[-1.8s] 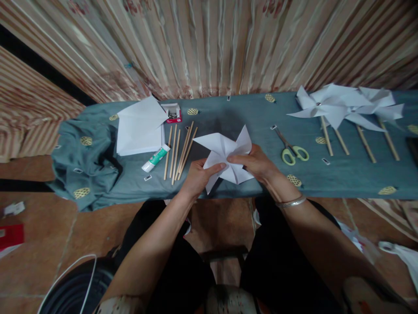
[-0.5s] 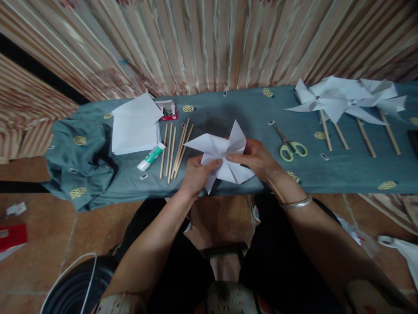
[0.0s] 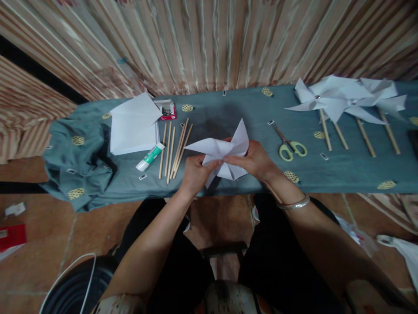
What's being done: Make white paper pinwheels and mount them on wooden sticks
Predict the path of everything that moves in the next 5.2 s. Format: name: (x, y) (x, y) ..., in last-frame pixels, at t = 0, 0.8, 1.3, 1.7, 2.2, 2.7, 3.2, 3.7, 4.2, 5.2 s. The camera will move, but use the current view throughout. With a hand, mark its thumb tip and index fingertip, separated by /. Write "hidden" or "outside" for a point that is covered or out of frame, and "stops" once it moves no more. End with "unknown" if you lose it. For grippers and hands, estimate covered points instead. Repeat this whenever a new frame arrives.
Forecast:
right hand: (221, 159)/(221, 146) (218, 162)/(219, 150) (222, 155)/(222, 143) (217, 160)/(221, 148) (219, 159)/(221, 150) (218, 160)/(221, 154) stops

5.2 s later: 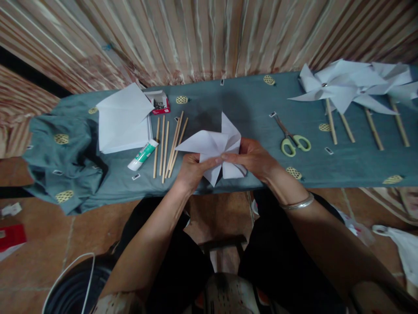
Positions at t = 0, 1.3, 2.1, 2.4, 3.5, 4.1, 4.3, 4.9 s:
white paper pinwheel: (221, 156) (215, 157) (142, 136) (95, 135) (107, 137) (131, 139) (131, 133) (98, 132)
left hand: (226, 160)/(218, 158) (220, 157)/(215, 158) (139, 134)/(143, 140) (89, 131)/(98, 133) (100, 137)/(110, 141) (129, 138)/(131, 143) (130, 132)/(129, 135) (98, 131)/(98, 133)
right hand: (219, 158)/(218, 151) (214, 160)/(215, 152) (202, 127)/(202, 127) (156, 115)/(156, 118) (162, 110)/(156, 113) (202, 133)/(205, 130) (208, 132)/(211, 130) (157, 100)/(153, 100)

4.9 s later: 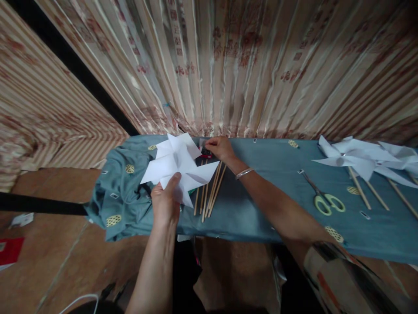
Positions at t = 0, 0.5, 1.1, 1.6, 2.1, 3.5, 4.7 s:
white paper pinwheel: (180, 172) (199, 178) (234, 177) (245, 181) (250, 184) (267, 195) (267, 195)
small metal thumbtack: hidden hidden (265, 198) (273, 195) (283, 191) (268, 197) (266, 196)
left hand: (183, 172)/(177, 171) (202, 178)/(196, 178) (236, 179)/(230, 178) (247, 182)/(242, 182) (252, 185)/(249, 185) (269, 197)/(265, 200) (272, 199)/(265, 197)
right hand: (206, 146)/(203, 146) (246, 189)/(247, 187) (271, 198)/(266, 196) (264, 200)/(259, 201) (287, 190)/(288, 189) (270, 200)/(271, 199) (269, 199)/(275, 175)

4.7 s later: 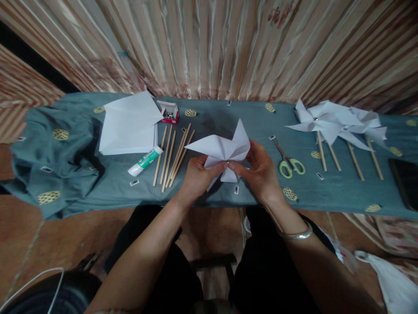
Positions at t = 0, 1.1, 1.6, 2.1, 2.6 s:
left hand: (230, 164)/(225, 164) (226, 164)/(223, 165) (225, 164)/(223, 167) (224, 163)/(222, 165) (212, 153)/(216, 155)
right hand: (228, 166)/(239, 140) (226, 165)/(231, 153) (225, 165)/(230, 154) (224, 165)/(228, 155) (232, 161)/(235, 154)

